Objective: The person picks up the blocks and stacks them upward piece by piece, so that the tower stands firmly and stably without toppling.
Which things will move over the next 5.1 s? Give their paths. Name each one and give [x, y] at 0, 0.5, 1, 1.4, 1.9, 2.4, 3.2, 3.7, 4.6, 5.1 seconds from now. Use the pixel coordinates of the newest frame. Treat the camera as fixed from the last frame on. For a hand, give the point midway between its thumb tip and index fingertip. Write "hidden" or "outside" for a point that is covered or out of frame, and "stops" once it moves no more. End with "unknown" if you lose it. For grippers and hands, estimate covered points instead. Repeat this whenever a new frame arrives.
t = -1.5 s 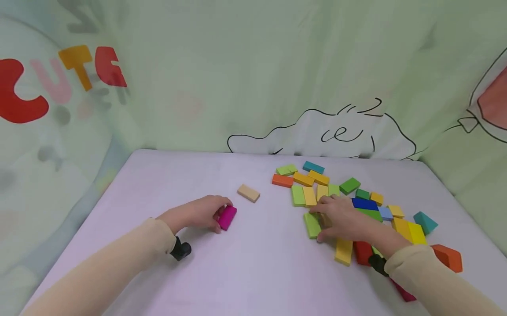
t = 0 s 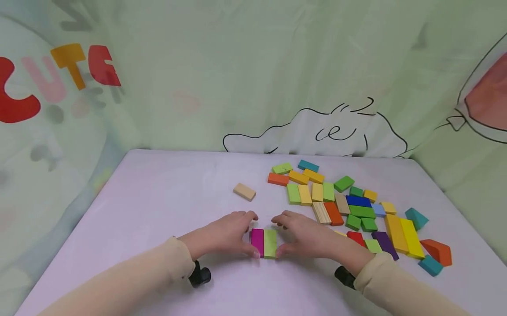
light green block: [293, 194] [293, 194] [296, 194] [259, 205] [244, 242] stops
pale yellow block: [305, 195] [305, 195] [305, 195] [294, 218] [283, 242] stops
pale yellow block: [317, 192] [317, 192] [317, 192] [317, 192] [317, 192] [317, 192] [317, 192] [317, 192] [285, 208] [283, 210]
left hand: [272, 235] [297, 198] [304, 195] [271, 207] [258, 242] [265, 243] [265, 243] [258, 243] stops
right hand: [286, 236] [318, 198] [314, 197] [305, 220] [293, 246] [284, 246] [285, 246] [305, 219] [305, 207] [301, 208]

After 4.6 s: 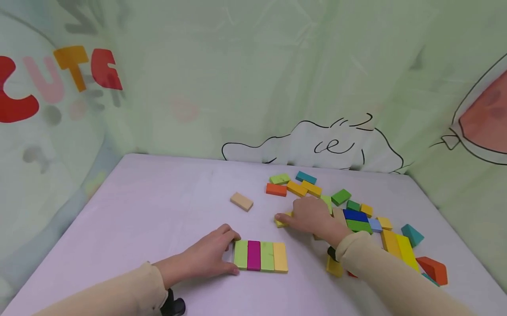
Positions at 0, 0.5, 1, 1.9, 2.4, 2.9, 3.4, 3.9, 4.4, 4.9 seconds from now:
pale yellow block: [282, 220] [280, 222] [265, 228] [250, 234] stops
light green block: [326, 202] [326, 202] [326, 202] [326, 202] [326, 202] [326, 202] [325, 206] [323, 206] [305, 205] [287, 212]
right hand: [302, 220] [298, 221] [285, 229] [270, 233] [270, 233] [286, 216] [335, 204] [334, 203] [324, 207] [307, 213]

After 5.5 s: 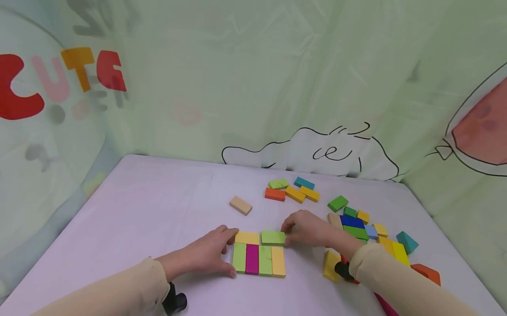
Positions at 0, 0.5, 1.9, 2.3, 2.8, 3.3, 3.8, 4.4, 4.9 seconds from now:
orange block: [275, 194] [275, 194] [275, 194] [272, 198] [268, 200] [269, 207] [268, 244] [244, 282] [244, 279]
right hand: [294, 239] [293, 242] [295, 202] [293, 204] [285, 210] [288, 210] [291, 247] [269, 288] [271, 285]

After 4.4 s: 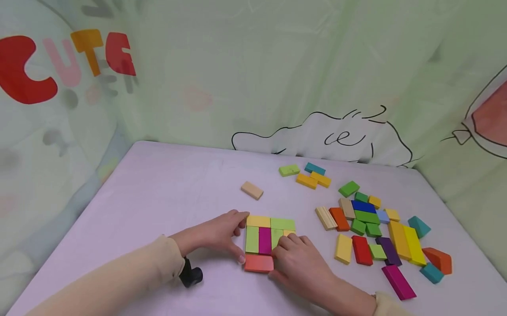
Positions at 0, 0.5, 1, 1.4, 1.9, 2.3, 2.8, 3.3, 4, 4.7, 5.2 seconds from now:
golden yellow block: [307, 181] [307, 181] [307, 181] [307, 181] [306, 179] [302, 189] [301, 189] [306, 266] [289, 265] stops
right hand: [283, 269] [284, 267] [292, 256] [323, 197] [322, 185] [319, 190] [322, 196] [329, 269] [312, 271] stops

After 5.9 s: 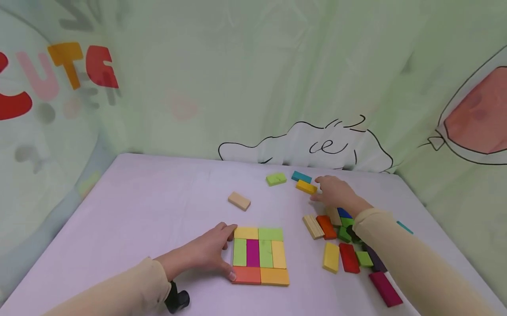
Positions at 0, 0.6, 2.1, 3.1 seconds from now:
golden yellow block: [307, 187] [299, 191] [245, 249] [246, 249]
right hand: [324, 192] [313, 194] [259, 251] [263, 245]

